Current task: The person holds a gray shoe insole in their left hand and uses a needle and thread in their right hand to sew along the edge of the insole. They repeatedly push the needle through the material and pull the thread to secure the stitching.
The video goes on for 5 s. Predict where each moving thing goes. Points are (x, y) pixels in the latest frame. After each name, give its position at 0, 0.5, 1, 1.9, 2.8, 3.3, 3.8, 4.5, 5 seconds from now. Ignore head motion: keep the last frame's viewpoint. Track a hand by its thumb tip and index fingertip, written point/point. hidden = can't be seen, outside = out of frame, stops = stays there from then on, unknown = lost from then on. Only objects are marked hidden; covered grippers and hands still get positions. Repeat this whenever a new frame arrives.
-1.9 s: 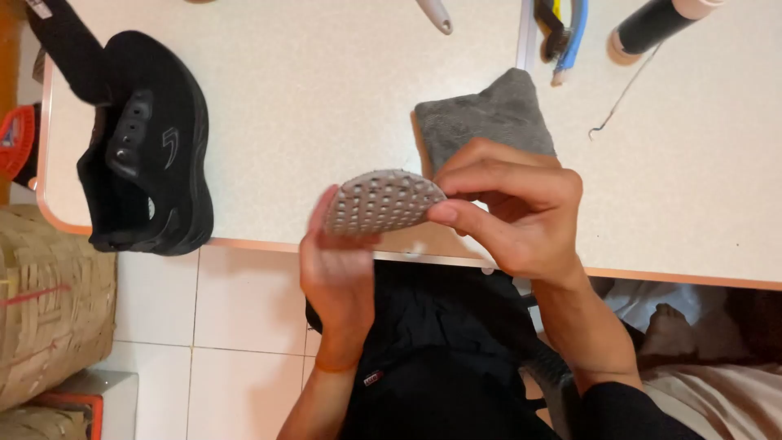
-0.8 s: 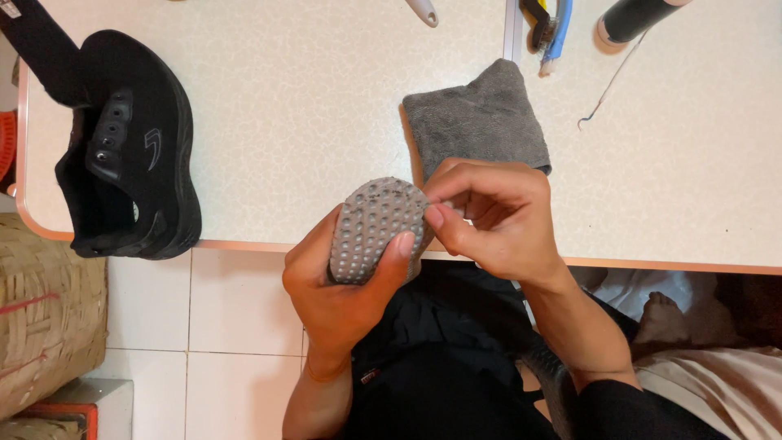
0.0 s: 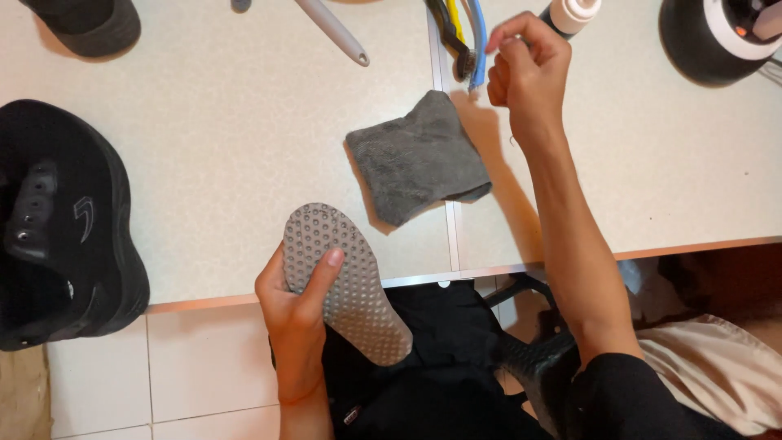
gray dimpled shoe insole: (346, 284) (327, 295) (345, 283) (367, 315) (364, 318) (360, 316) (356, 316) (346, 319) (347, 322)
thin metal hooked needle tool: (535, 95) (535, 95) (535, 95) (464, 230) (457, 228) (446, 221) (443, 225) (431, 230) (430, 227)
left hand: (334, 248)/(334, 249) (301, 256)/(300, 254) (330, 252)/(329, 244) (369, 283)/(360, 275) (371, 285)/(368, 281) (364, 286)/(362, 287) (365, 285)/(364, 289) (355, 286)/(354, 293) (356, 291)/(357, 293)
right hand: (505, 43)/(494, 55) (422, 44)/(415, 49) (524, 85)/(567, 94) (476, 235)/(424, 240) (462, 228)/(420, 237) (461, 218)/(416, 233) (465, 230)/(420, 241) (457, 234)/(406, 252) (449, 224)/(407, 242)

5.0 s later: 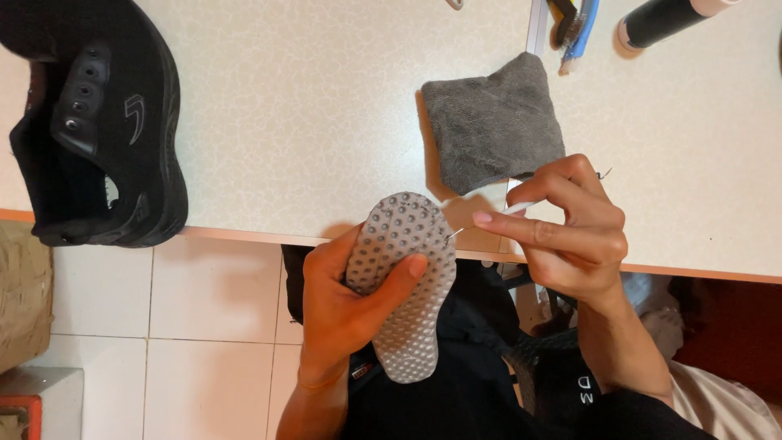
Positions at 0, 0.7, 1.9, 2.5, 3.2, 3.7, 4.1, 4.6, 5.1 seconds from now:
left hand: (423, 257)/(418, 259) (425, 257)/(418, 263) (421, 257)/(415, 262) (416, 257)/(402, 268) (414, 256)/(407, 257) (412, 253)/(406, 256) (407, 257)/(399, 260) stops
right hand: (527, 205)/(482, 215) (533, 210)/(484, 216) (534, 210)/(481, 217) (533, 218)/(480, 219) (524, 210)/(474, 216) (520, 217)/(467, 216) (523, 211)/(473, 217) (519, 211)/(466, 221) (524, 217)/(473, 221)

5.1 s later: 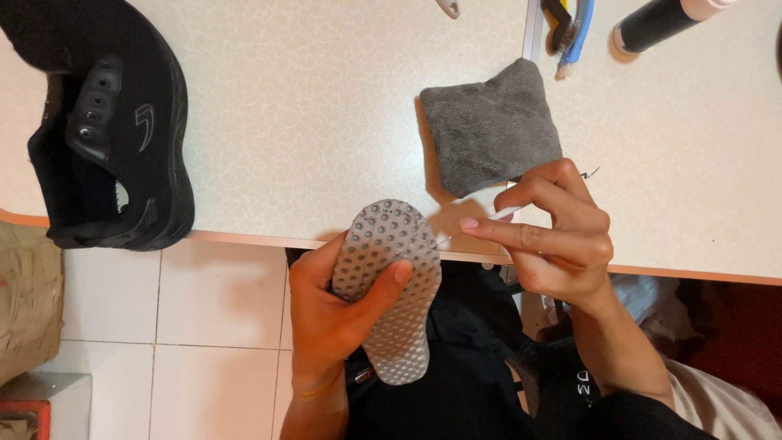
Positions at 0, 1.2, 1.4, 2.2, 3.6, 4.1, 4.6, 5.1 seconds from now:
gray dimpled shoe insole: (392, 292) (391, 291) (394, 292) (392, 293) (386, 288) (389, 277) (389, 283) (396, 290)
thin metal hooked needle tool: (516, 208) (516, 209) (515, 208) (513, 209) (512, 215) (500, 230) (500, 233) (513, 228)
left hand: (407, 261)/(399, 266) (406, 261)/(394, 276) (407, 264)/(399, 269) (402, 263)/(390, 278) (399, 259)/(381, 282) (405, 247)/(397, 264) (398, 251)/(376, 277) (406, 265)/(401, 260)
right hand: (520, 218)/(469, 222) (520, 219)/(467, 222) (518, 213)/(462, 222) (520, 217)/(464, 223) (469, 222)/(453, 223) (429, 223)/(430, 226) (460, 241)/(472, 258) (494, 221)/(449, 224)

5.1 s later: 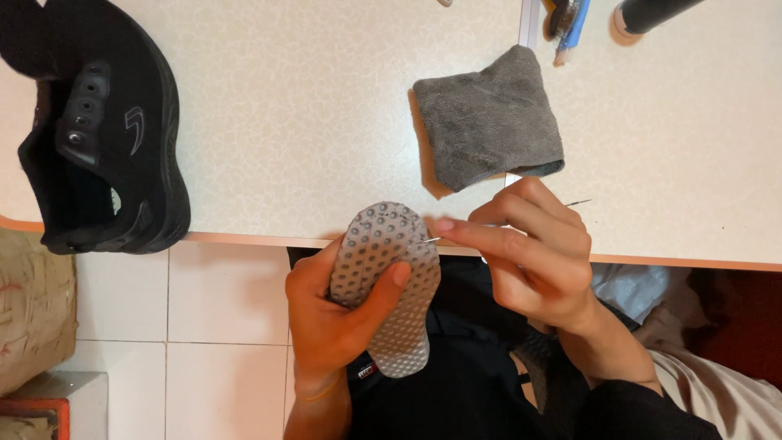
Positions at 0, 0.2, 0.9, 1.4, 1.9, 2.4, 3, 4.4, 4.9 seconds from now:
gray dimpled shoe insole: (391, 288) (391, 290) (391, 294) (390, 293) (388, 293) (390, 293) (389, 290) (396, 316) (386, 317)
thin metal hooked needle tool: (507, 222) (509, 221) (509, 229) (513, 228) (507, 228) (510, 228) (506, 224) (512, 248) (504, 242)
left hand: (401, 263)/(397, 258) (405, 264)/(399, 255) (407, 276)/(397, 282) (405, 276)/(393, 281) (405, 277)/(387, 290) (408, 275)/(387, 296) (405, 273)/(396, 276) (413, 293)/(390, 317) (409, 293)/(396, 305)
right hand: (489, 216)/(442, 220) (493, 210)/(441, 215) (486, 217)/(441, 229) (500, 215)/(443, 222) (482, 222)/(442, 231) (495, 220)/(439, 229) (485, 216)/(437, 222) (468, 241)/(446, 254) (491, 240)/(440, 249)

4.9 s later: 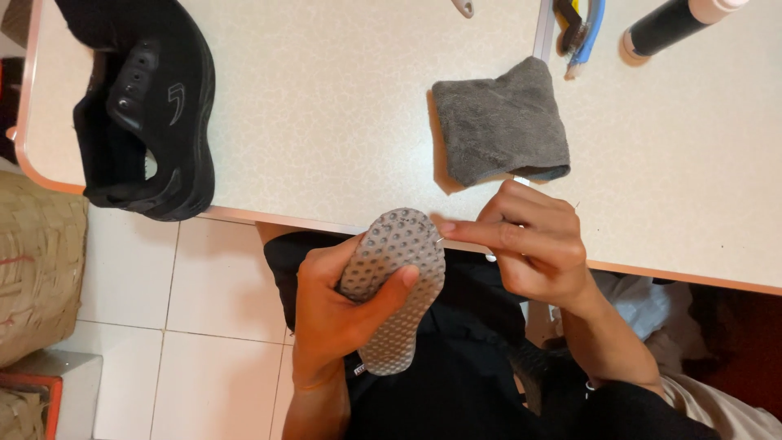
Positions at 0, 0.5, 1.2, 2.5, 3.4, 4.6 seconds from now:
gray dimpled shoe insole: (393, 288) (402, 272) (391, 268) (384, 265) (383, 264) (385, 276)
thin metal hooked needle tool: (510, 226) (518, 221) (502, 216) (497, 220) (494, 206) (499, 217)
left hand: (416, 267)/(402, 280) (421, 250)/(392, 269) (411, 245)/(401, 255) (405, 241)/(384, 261) (404, 235)/(378, 265) (410, 242)/(418, 232)
right hand: (497, 226)/(449, 229) (480, 207)/(455, 221) (464, 207)/(441, 216) (465, 210)/(441, 217) (486, 201)/(443, 198) (470, 206)/(446, 225)

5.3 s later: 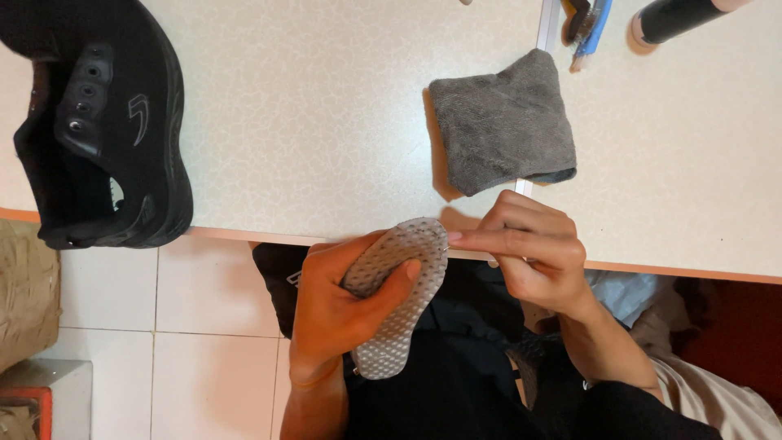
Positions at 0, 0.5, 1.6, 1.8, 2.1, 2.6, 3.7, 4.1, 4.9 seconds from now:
gray dimpled shoe insole: (393, 297) (397, 295) (403, 283) (397, 285) (398, 285) (397, 288) (408, 285) (404, 285) (404, 279)
thin metal hooked needle tool: (513, 238) (512, 232) (507, 255) (520, 260) (505, 249) (511, 249) (516, 253) (514, 253) (507, 246)
left hand: (420, 261)/(421, 254) (421, 257)/(401, 285) (422, 250)/(396, 277) (416, 252)/(388, 289) (418, 254)/(394, 287) (417, 259)/(393, 292) (425, 257)/(414, 279) (421, 257)/(403, 288) (419, 252)/(401, 286)
right hand: (488, 228)/(456, 238) (505, 224)/(458, 233) (474, 250)/(469, 257) (480, 260)/(510, 275) (480, 247)/(445, 251) (475, 236)/(451, 233) (465, 241)/(451, 224) (485, 226)/(458, 221) (485, 235)/(452, 229)

